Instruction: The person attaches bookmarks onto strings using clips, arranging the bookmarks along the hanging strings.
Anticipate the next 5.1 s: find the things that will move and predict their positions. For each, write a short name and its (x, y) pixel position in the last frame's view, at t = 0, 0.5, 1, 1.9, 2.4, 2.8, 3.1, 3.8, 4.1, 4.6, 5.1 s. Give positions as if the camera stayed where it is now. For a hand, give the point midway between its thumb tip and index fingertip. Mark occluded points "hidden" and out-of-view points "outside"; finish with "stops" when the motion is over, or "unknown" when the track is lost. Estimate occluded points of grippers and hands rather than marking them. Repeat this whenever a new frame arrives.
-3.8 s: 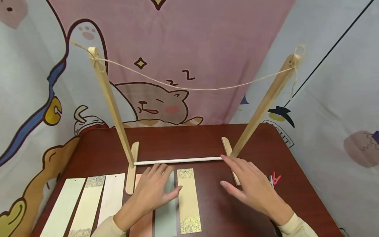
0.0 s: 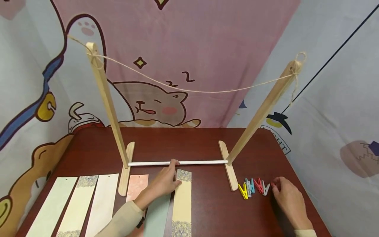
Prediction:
cream bookmark with patterned ends: (182, 203) (184, 196) (190, 187) (206, 174) (215, 164) (222, 159) (226, 153) (236, 137) (238, 135) (240, 131) (243, 127)
red clip: hidden (276, 188) (276, 187) (270, 161) (265, 149) (266, 136) (265, 128) (267, 107) (270, 100) (270, 88) (271, 79)
left hand: (185, 174) (189, 172) (195, 167) (209, 157) (217, 147) (224, 141) (228, 136) (236, 120) (238, 117) (241, 113) (243, 109)
right hand: (280, 184) (280, 191) (281, 189) (274, 162) (271, 149) (275, 135) (274, 124) (278, 104) (281, 96) (282, 84) (283, 74)

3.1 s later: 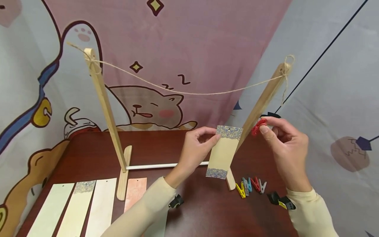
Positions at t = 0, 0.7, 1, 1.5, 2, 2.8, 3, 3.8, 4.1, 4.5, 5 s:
cream bookmark with patterned ends: (223, 152) (232, 136) (234, 134) (236, 131) (239, 127) (239, 124) (240, 122) stops
red clip: (259, 127) (260, 107) (263, 100) (263, 89) (262, 81) (257, 82) (255, 84) (251, 87) stops
left hand: (224, 136) (231, 121) (234, 117) (236, 113) (238, 110) (238, 106) (240, 105) (241, 103) (242, 103) (242, 106) (233, 113)
right hand: (268, 123) (270, 104) (272, 96) (273, 85) (274, 75) (268, 75) (266, 77) (260, 79) (262, 81) (264, 83) (270, 93)

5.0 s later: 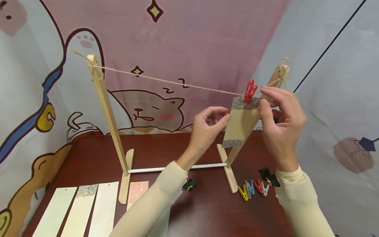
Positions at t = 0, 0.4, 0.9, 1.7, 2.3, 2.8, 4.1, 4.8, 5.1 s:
gray-green bookmark: (163, 223) (163, 223) (163, 223) (163, 223) (163, 223) (163, 223) (157, 217) stops
left hand: (233, 114) (217, 123) (199, 140) (184, 157) (172, 171) (169, 181) (165, 196) stops
right hand: (268, 94) (269, 106) (269, 118) (266, 138) (265, 149) (265, 157) (268, 175) (273, 181) (272, 184)

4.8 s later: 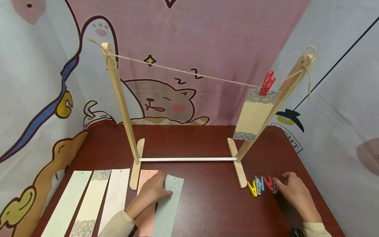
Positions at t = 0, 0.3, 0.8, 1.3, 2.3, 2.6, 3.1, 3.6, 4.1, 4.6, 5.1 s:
gray-green bookmark: (168, 207) (167, 206) (169, 203) (168, 203) (178, 189) (180, 182) (184, 171) (185, 161) (192, 157) (194, 154) (195, 147)
gray clip: (275, 188) (276, 188) (280, 184) (280, 181) (279, 164) (276, 162) (270, 157) (264, 148) (249, 138) (244, 131) (239, 121)
left hand: (172, 187) (172, 188) (173, 185) (171, 183) (178, 171) (179, 167) (182, 160) (184, 149) (192, 145) (194, 141) (196, 134)
right hand: (285, 180) (284, 182) (284, 186) (284, 184) (284, 164) (281, 162) (275, 156) (271, 146) (259, 137) (254, 130) (252, 119)

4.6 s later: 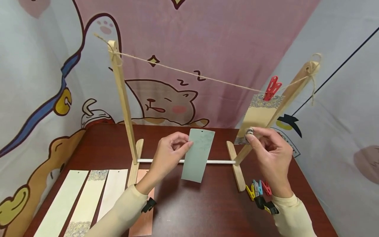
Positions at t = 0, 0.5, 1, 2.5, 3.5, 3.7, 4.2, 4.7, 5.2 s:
gray-green bookmark: (197, 155) (200, 148) (204, 141) (210, 130) (213, 124) (214, 121) (215, 120) stops
gray clip: (249, 134) (246, 123) (246, 115) (238, 93) (237, 77) (235, 77) (231, 82) (229, 83) (228, 83)
left hand: (196, 143) (198, 136) (203, 130) (208, 118) (211, 110) (212, 108) stops
right hand: (256, 134) (255, 123) (255, 114) (249, 90) (248, 72) (245, 73) (240, 76) (237, 78) (235, 77)

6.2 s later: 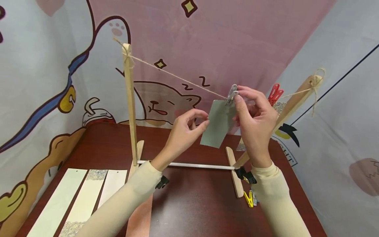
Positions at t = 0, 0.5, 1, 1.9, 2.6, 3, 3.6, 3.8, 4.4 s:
gray-green bookmark: (218, 123) (226, 121) (231, 120) (232, 126) stops
gray clip: (232, 94) (242, 94) (249, 94) (246, 97) stops
left hand: (213, 121) (207, 126) (184, 139) (148, 169) (142, 181) (141, 186) (141, 196) (143, 199) (145, 202)
right hand: (242, 94) (253, 93) (261, 95) (270, 101) (271, 111) (267, 120) (266, 129) (267, 133) (269, 149)

